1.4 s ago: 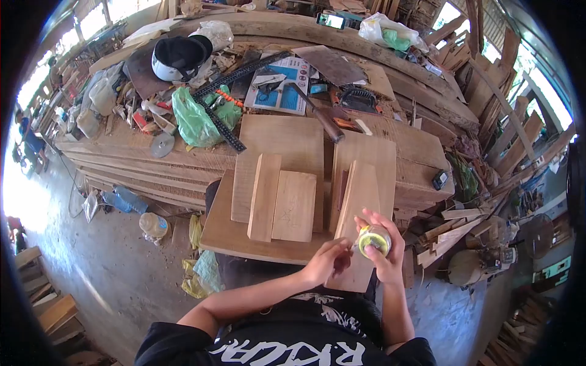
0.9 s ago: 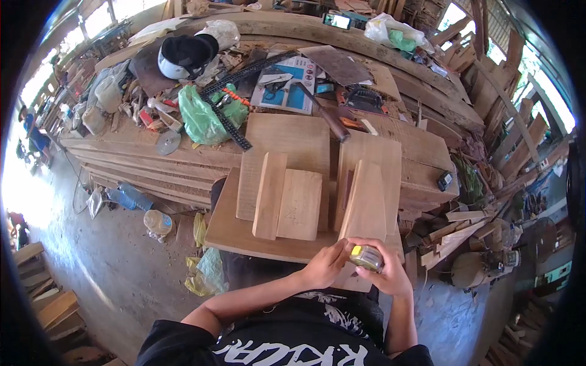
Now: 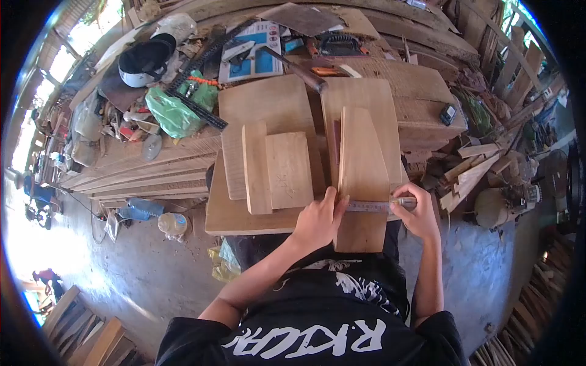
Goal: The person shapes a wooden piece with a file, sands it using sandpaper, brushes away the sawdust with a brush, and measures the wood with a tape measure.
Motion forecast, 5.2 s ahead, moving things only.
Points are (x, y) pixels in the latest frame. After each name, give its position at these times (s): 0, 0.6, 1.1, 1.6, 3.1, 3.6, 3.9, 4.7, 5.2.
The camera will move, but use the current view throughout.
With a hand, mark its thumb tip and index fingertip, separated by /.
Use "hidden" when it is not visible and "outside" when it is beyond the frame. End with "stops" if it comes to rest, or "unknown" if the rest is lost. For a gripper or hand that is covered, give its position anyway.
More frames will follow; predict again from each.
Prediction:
tape measure: (405, 204) (405, 207) (404, 210) (386, 224) (457, 205) (396, 183) (375, 196) (402, 196) (419, 178)
tapered wooden board: (363, 178) (363, 178) (363, 178) (363, 178) (353, 194) (334, 185) (333, 185) (332, 191) (332, 191)
left hand: (343, 204)/(332, 199) (345, 201)/(332, 198) (346, 202)/(332, 197) (357, 182)/(359, 154) (377, 207)/(411, 167) (353, 209)/(358, 156) (347, 221)/(347, 181) (266, 190)/(264, 199) (256, 186)/(253, 192)
right hand: (392, 205)/(397, 199) (392, 208)/(397, 201) (392, 213)/(398, 202) (373, 236)/(377, 214) (461, 215)/(456, 189) (391, 187)/(389, 170) (366, 201)/(368, 183) (391, 203)/(390, 180) (408, 172)/(411, 160)

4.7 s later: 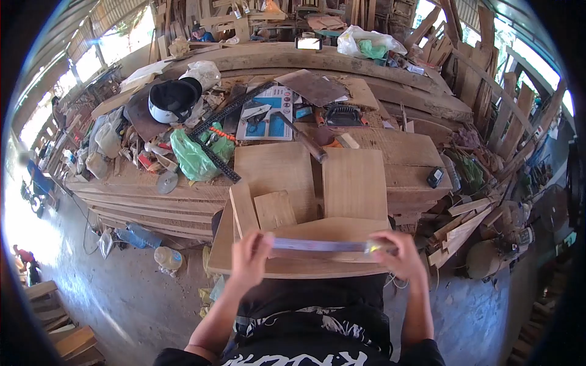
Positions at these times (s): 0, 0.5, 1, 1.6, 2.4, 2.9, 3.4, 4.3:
tape measure: (382, 247) (400, 234) (401, 235) (396, 234) (395, 236) (396, 236) (394, 236) (452, 234)
left hand: (271, 236)/(268, 244) (261, 234)/(257, 239) (261, 236)/(258, 240) (261, 240)/(259, 246) (260, 241)/(258, 246) (260, 241)/(258, 248) (260, 241)/(257, 250) (244, 240)/(251, 244)
right hand: (373, 254)/(373, 236) (392, 230)/(396, 220) (390, 234)/(393, 222) (389, 236)/(396, 224) (388, 236)/(395, 225) (387, 236)/(394, 229) (386, 236)/(400, 224) (456, 223)/(458, 225)

